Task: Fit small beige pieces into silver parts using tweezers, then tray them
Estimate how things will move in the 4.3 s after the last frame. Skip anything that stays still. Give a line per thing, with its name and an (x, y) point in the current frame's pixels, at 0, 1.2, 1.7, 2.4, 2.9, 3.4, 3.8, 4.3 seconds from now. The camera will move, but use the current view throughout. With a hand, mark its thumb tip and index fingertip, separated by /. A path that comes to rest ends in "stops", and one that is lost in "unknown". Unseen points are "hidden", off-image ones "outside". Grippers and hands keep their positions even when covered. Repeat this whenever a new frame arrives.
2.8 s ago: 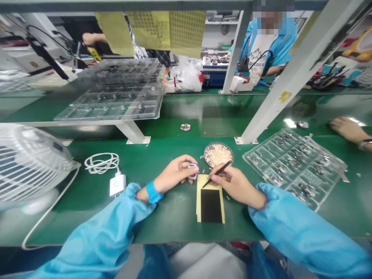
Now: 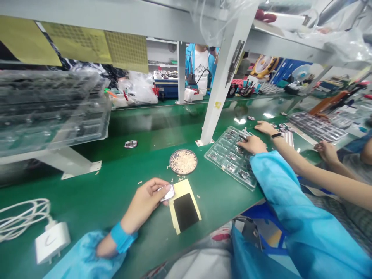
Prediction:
black tweezers: (242, 138) (181, 175) (182, 175) (179, 176) (181, 173) (181, 178) (183, 179) (193, 155)
silver-pink square casing: (167, 192) (159, 183) (161, 183) (163, 182) (165, 182) (163, 183) (166, 181) (162, 138)
left hand: (173, 185)/(170, 187) (169, 191)/(168, 174) (171, 188)/(169, 174) (173, 187)/(173, 177) (173, 186)/(175, 179) (171, 186)/(175, 177) (171, 185)/(176, 176) (162, 142)/(163, 137)
right hand: (239, 143)/(245, 145) (171, 182)/(176, 187) (172, 181)/(178, 188) (169, 186)/(173, 181) (167, 184)/(176, 183) (176, 183)/(175, 181) (176, 183)/(172, 182) (190, 158)/(188, 159)

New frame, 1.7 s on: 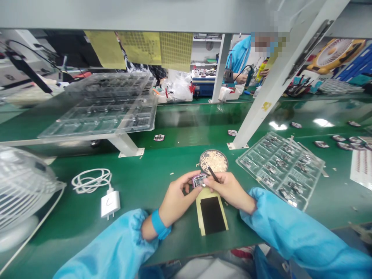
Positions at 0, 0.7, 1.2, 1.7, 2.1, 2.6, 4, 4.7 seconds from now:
black tweezers: (214, 176) (211, 177) (213, 175) (214, 179) (215, 181) (226, 158) (214, 183) (221, 184)
silver-pink square casing: (199, 181) (202, 181) (202, 182) (200, 182) (200, 181) (193, 135) (173, 137) (173, 137)
silver-pink square casing: (232, 133) (232, 133) (232, 133) (232, 133) (232, 133) (232, 133) (195, 197) (194, 195)
left hand: (201, 187)/(200, 172) (205, 187)/(205, 176) (204, 185)/(206, 179) (202, 185)/(206, 177) (201, 184)/(207, 175) (195, 139)/(196, 134) (198, 194)/(203, 190) (194, 192)/(200, 188)
right hand: (203, 180)/(208, 188) (201, 185)/(203, 180) (199, 182)/(206, 183) (208, 183)/(207, 181) (208, 184)/(203, 181) (223, 161)/(221, 161) (206, 189)/(207, 188) (210, 189)/(208, 188)

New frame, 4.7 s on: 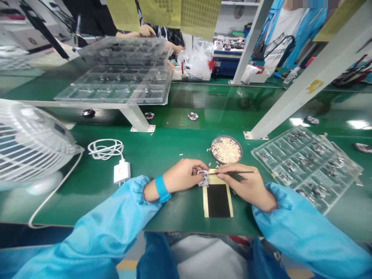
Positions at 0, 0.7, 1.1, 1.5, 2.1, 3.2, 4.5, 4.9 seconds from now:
black tweezers: (234, 172) (231, 174) (234, 173) (232, 174) (234, 177) (292, 145) (227, 163) (223, 167)
silver-pink square casing: (203, 178) (204, 178) (203, 178) (204, 177) (206, 173) (215, 180) (208, 163) (209, 162)
left hand: (202, 176)/(208, 173) (202, 175)/(209, 172) (199, 177)/(208, 172) (200, 177)/(209, 172) (206, 172)/(206, 166) (217, 172)/(211, 175) (208, 165)/(210, 158) (210, 169)/(211, 154)
right hand: (220, 176)/(218, 174) (219, 176)/(216, 174) (221, 178)/(219, 175) (219, 180)/(217, 176) (234, 183)/(228, 186) (279, 152)/(283, 155) (220, 168)/(223, 172) (214, 169)/(214, 171)

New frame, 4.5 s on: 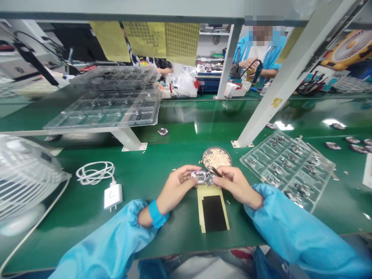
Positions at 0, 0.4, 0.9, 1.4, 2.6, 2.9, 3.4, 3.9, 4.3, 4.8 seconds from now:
black tweezers: (217, 174) (214, 178) (211, 174) (210, 173) (212, 173) (210, 172) (210, 172) (209, 171) (210, 171) (215, 169)
small circuit board module: (208, 178) (202, 176) (201, 177) (201, 176) (203, 175) (201, 175) (201, 177) (201, 177) stops
right hand: (211, 180)/(215, 183) (206, 182)/(207, 183) (205, 179)/(209, 184) (205, 178)/(209, 181) (207, 180)/(212, 183) (206, 177)/(209, 182) (205, 178)/(209, 183) (206, 176)/(210, 184) (207, 176)/(212, 184) (209, 173)/(217, 182)

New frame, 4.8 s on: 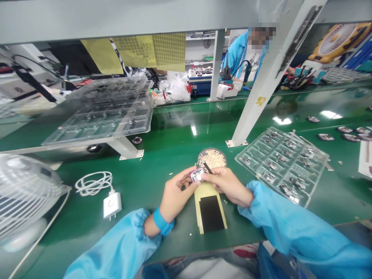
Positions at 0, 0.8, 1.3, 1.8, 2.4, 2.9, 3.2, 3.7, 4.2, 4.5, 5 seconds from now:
black tweezers: (209, 170) (214, 169) (211, 171) (209, 172) (209, 171) (212, 180) (212, 181) (211, 181) stops
silver-pink square casing: (197, 175) (197, 176) (198, 178) (200, 179) (200, 176) (203, 180) (205, 180) (205, 177) (201, 178) stops
left hand: (199, 182)/(195, 167) (201, 183)/(198, 169) (202, 185)/(199, 172) (202, 184)/(203, 174) (200, 182)/(204, 174) (200, 188)/(205, 181) (200, 190)/(204, 183) (198, 190)/(202, 182) stops
right hand: (202, 174)/(212, 183) (201, 178)/(206, 173) (200, 181)/(201, 172) (198, 181)/(199, 179) (199, 176)/(203, 176) (203, 185)/(202, 183) (205, 187)/(205, 185) (203, 186)/(204, 184) (201, 183)/(199, 181) (201, 183)/(198, 181) (199, 186)/(202, 183)

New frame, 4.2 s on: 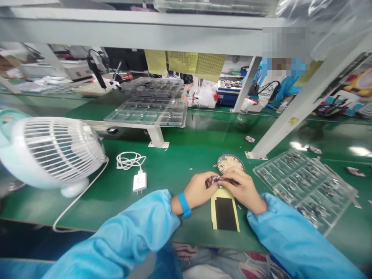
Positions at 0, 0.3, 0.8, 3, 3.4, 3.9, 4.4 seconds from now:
black tweezers: (230, 181) (228, 180) (230, 181) (250, 167) (235, 183) (234, 183) (238, 185)
silver-pink square casing: (214, 180) (215, 179) (217, 181) (204, 136) stops
silver-pink square casing: (250, 139) (250, 139) (250, 139) (245, 137) (219, 169) (215, 181) (215, 181)
left hand: (216, 184)/(222, 180) (216, 183)/(222, 179) (216, 185)/(221, 181) (243, 143)/(237, 139) (220, 183)/(217, 172) (213, 186)/(218, 183) (213, 186)/(217, 182)
right hand: (221, 182)/(220, 179) (222, 182)/(219, 179) (219, 183)/(222, 182) (242, 169)/(241, 171) (227, 188)/(226, 187) (227, 186)/(226, 186) (228, 188)/(227, 185)

